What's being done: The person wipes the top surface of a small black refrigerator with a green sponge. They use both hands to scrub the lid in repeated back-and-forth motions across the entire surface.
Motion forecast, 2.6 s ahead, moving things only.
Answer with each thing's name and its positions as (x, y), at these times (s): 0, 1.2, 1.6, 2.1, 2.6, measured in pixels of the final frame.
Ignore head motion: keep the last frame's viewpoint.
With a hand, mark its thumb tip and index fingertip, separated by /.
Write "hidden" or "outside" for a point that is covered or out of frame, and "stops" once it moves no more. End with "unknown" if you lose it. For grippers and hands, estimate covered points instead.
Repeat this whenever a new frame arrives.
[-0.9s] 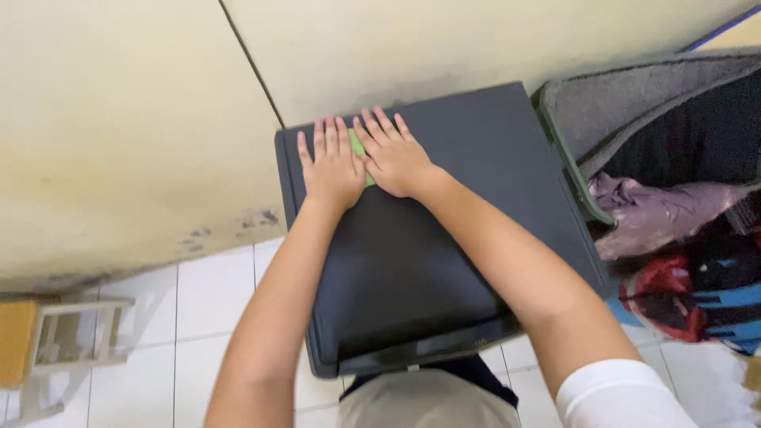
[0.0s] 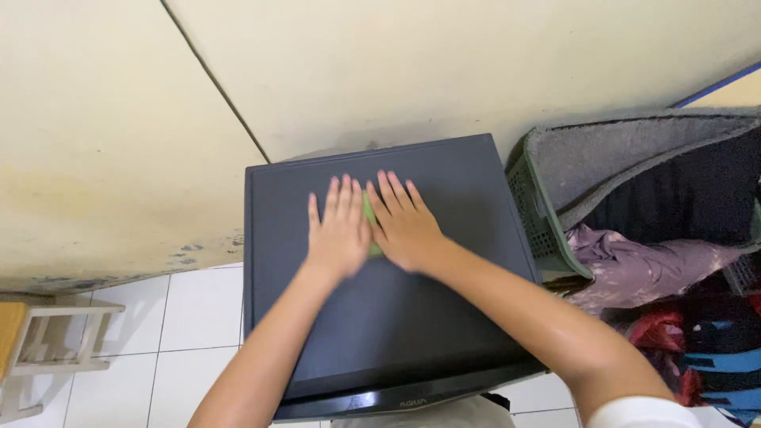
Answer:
green sponge: (370, 222) (371, 201) (381, 234) (408, 294) (384, 189)
left hand: (366, 223)/(358, 184) (367, 204)/(358, 166) (377, 234)/(369, 194) (404, 295)/(395, 249) (384, 192)/(371, 158)
right hand: (374, 224)/(369, 186) (376, 206)/(370, 168) (387, 237)/(382, 197) (409, 295)/(403, 250) (390, 194)/(385, 158)

